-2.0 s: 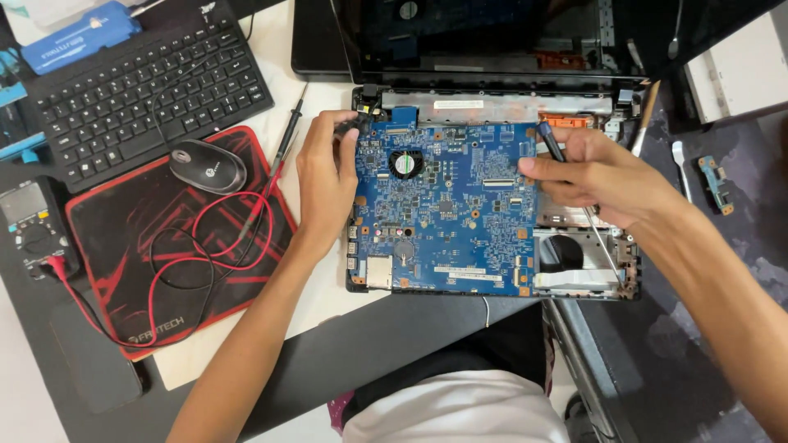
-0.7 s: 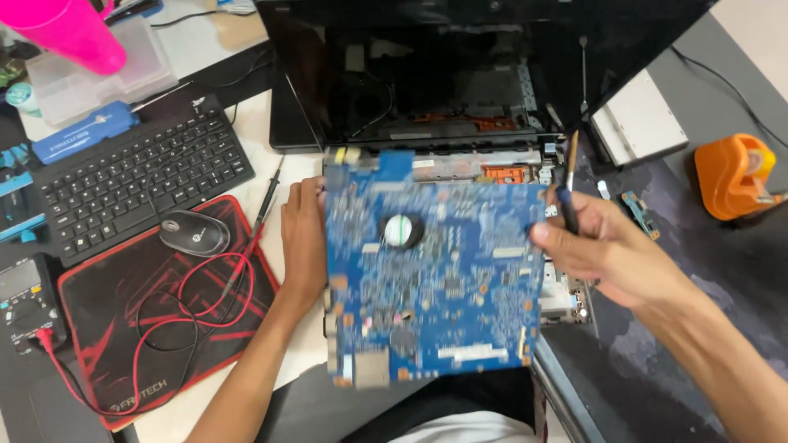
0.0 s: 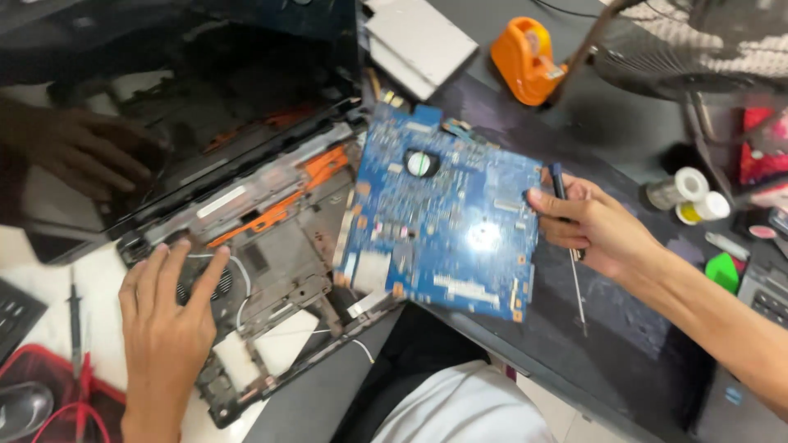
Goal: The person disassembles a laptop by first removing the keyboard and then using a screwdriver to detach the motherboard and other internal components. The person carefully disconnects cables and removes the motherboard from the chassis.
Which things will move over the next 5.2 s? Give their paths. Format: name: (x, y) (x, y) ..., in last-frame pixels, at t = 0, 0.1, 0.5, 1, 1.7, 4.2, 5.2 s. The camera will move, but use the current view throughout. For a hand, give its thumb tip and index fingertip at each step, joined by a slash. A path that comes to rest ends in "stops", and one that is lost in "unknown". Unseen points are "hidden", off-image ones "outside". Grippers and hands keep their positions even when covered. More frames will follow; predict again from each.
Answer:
blue laptop motherboard: (443, 215) (463, 196) (508, 171) (505, 164) (473, 169) stops
screwdriver with black and blue handle: (569, 234) (578, 233) (603, 234) (608, 218) (435, 253) (383, 159) (373, 67)
opened black laptop with screen: (246, 197) (247, 199) (249, 199) (246, 204) (254, 206) (173, 234) (229, 192)
left hand: (190, 287)/(208, 247) (200, 293)/(226, 251) (215, 287)/(228, 255) (226, 286)/(230, 256) (215, 287)/(213, 257) (81, 110)/(81, 88) (232, 94)/(267, 16)
right hand: (534, 193)/(550, 200) (550, 187)/(563, 196) (585, 181)/(592, 188) (583, 179)/(587, 180) (424, 278)/(410, 236) (386, 178)/(370, 161) (374, 73)/(404, 32)

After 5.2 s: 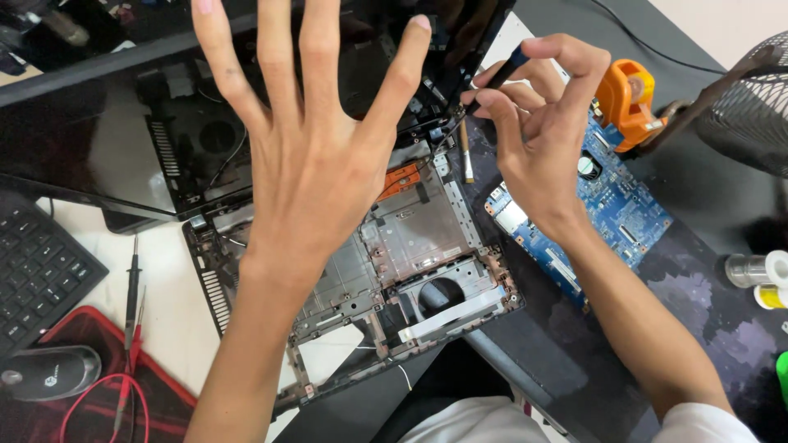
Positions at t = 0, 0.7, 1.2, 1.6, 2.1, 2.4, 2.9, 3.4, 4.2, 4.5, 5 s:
screwdriver with black and blue handle: (490, 84) (458, 101) (465, 93) (453, 97) (449, 115) (455, 106) (458, 108) (456, 108) (543, 56) (535, 55) (474, 96)
opened black laptop with screen: (326, 191) (316, 194) (298, 201) (284, 204) (284, 203) (288, 197) (301, 193) (300, 194) (296, 185) (297, 188) (292, 193)
left hand: (351, 91)/(414, 20) (371, 104)/(396, 45) (380, 105)/(383, 52) (380, 109)/(376, 60) (404, 112)/(385, 68) (403, 111)/(384, 65) (396, 113)/(382, 74) (400, 117)/(385, 77) (376, 102)/(367, 103) (386, 127)/(362, 129) (402, 125)/(384, 106)
right hand: (486, 90)/(538, 55) (460, 96)/(503, 72) (473, 86)/(507, 65) (465, 80)/(496, 59) (444, 108)/(486, 87) (447, 106)/(489, 83) (464, 99)/(496, 73) (460, 101)/(495, 71) (593, 36)/(672, 7) (595, 37)/(654, 14) (500, 83)/(566, 59)

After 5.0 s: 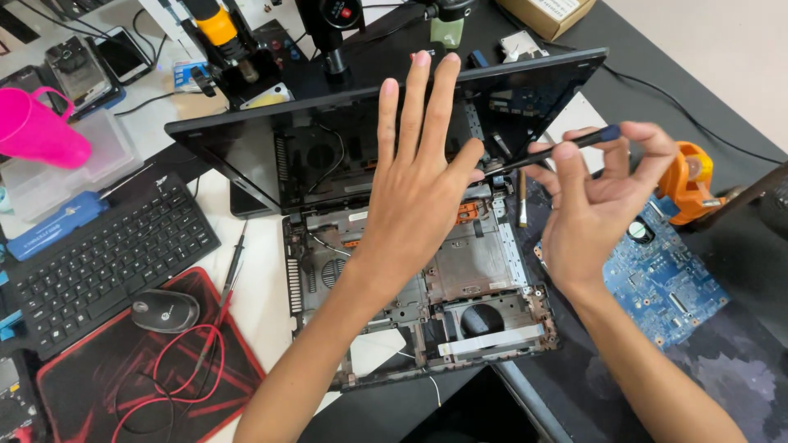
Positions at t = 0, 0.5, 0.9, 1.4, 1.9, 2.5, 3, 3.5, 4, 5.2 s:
screwdriver with black and blue handle: (542, 155) (527, 156) (532, 155) (555, 154) (555, 151) (558, 153) (555, 153) (543, 153) (530, 157) (534, 168)
left hand: (480, 169)/(468, 153) (481, 171)/(464, 154) (482, 180)/(463, 154) (486, 201)/(466, 148) (491, 193)/(468, 152) (490, 191)/(467, 155) (488, 193)/(467, 153) (487, 191)/(466, 152) (482, 191)/(465, 147) (480, 187)/(461, 147)
right hand: (566, 147)/(625, 134) (543, 148)/(598, 134) (549, 148)/(606, 135) (567, 149)/(607, 133) (565, 144)/(603, 126) (565, 146)/(605, 128) (562, 144)/(601, 126) (545, 145)/(581, 126) (533, 144)/(562, 126) (533, 156)/(565, 143)

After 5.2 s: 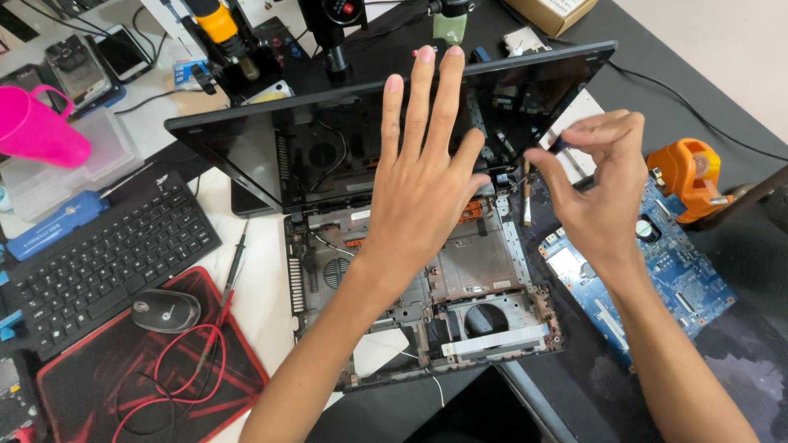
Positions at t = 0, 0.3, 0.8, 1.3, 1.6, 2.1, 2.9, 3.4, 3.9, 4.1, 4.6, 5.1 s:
screwdriver with black and blue handle: (542, 160) (540, 155) (547, 146) (545, 151) (544, 155) (544, 156) (556, 142) (599, 123) (602, 125) (561, 144) (530, 157) (599, 163)
left hand: (487, 179)/(468, 138) (482, 176)/(466, 145) (481, 176)/(464, 145) (480, 176)/(464, 145) (479, 177)/(465, 145) (481, 177)/(468, 143) (483, 179)/(466, 148) (450, 148)/(442, 166) (455, 143)/(445, 162) (474, 175)/(457, 164) (475, 174)/(459, 156) (476, 182)/(473, 127)
right hand: (541, 148)/(574, 134) (543, 146)/(578, 131) (556, 140)/(586, 124) (552, 143)/(589, 132) (547, 143)/(586, 127) (547, 146)/(582, 127) (564, 133)/(609, 111) (656, 117)/(716, 105) (659, 118)/(724, 111) (593, 135)/(653, 121) (550, 153)/(607, 139) (594, 130)/(628, 90)

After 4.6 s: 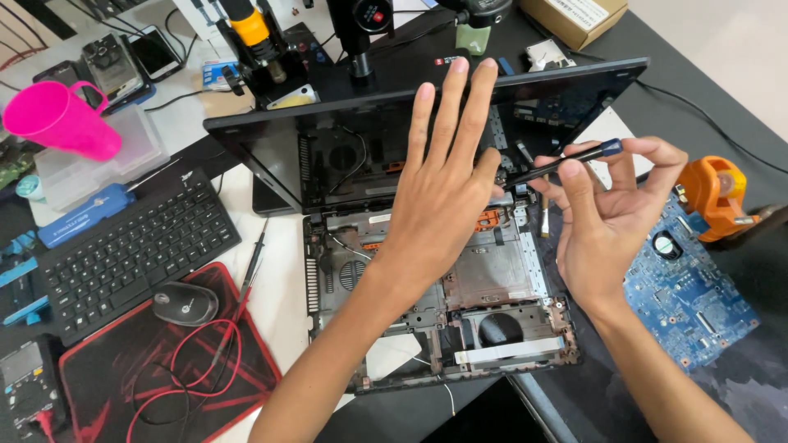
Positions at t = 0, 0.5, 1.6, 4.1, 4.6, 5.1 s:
screwdriver with black and blue handle: (548, 167) (618, 177) (598, 182) hidden hidden hidden
opened black laptop with screen: (404, 215) (409, 220) (410, 214) hidden hidden (427, 203)
left hand: (492, 183)/(478, 164) (493, 191)/(494, 136) (348, 171)/(322, 108) unknown
right hand: (569, 165)/(627, 153) (614, 143)/(650, 104) (610, 143)/(590, 124) (597, 284)/(617, 286) (553, 317)/(559, 291) (555, 132)/(555, 134)

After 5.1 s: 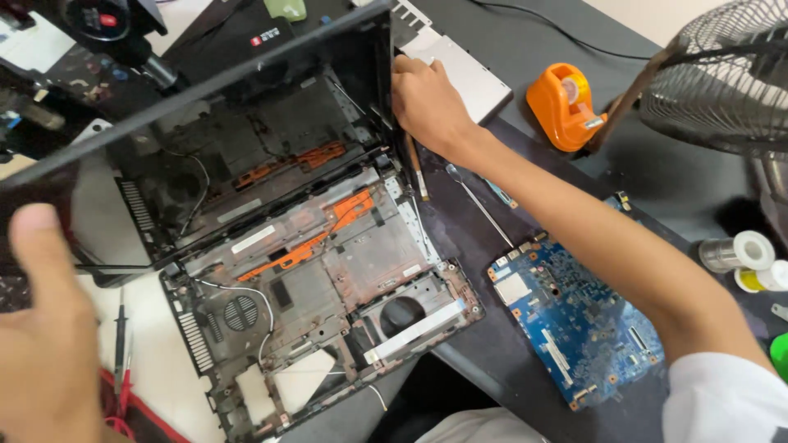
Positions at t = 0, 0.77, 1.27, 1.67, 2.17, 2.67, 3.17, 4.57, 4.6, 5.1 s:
opened black laptop with screen: (277, 228) (253, 241) (233, 276) (235, 277) (221, 282) (186, 306) (208, 296) (217, 285) (218, 284) (218, 279)
metal tweezers: hidden hidden (436, 214) (388, 287) (387, 277) (392, 272) (383, 272) (369, 239) (366, 240) (410, 198)
left hand: (46, 251)/(28, 252) (162, 244)/(87, 193) (199, 229)/(155, 217) (201, 237)/(153, 223) (203, 233)/(146, 210) (192, 231)/(69, 184) (202, 234)/(99, 188) (201, 236)/(112, 187) stops
right hand: (401, 100)/(401, 102) (402, 99)/(405, 90) (429, 230)/(423, 212) (381, 306)/(388, 283) (381, 296)/(387, 274) (389, 281)/(392, 262) (379, 283)/(385, 265) (360, 250)/(365, 234) (358, 251)/(361, 235) (403, 209)/(408, 193)

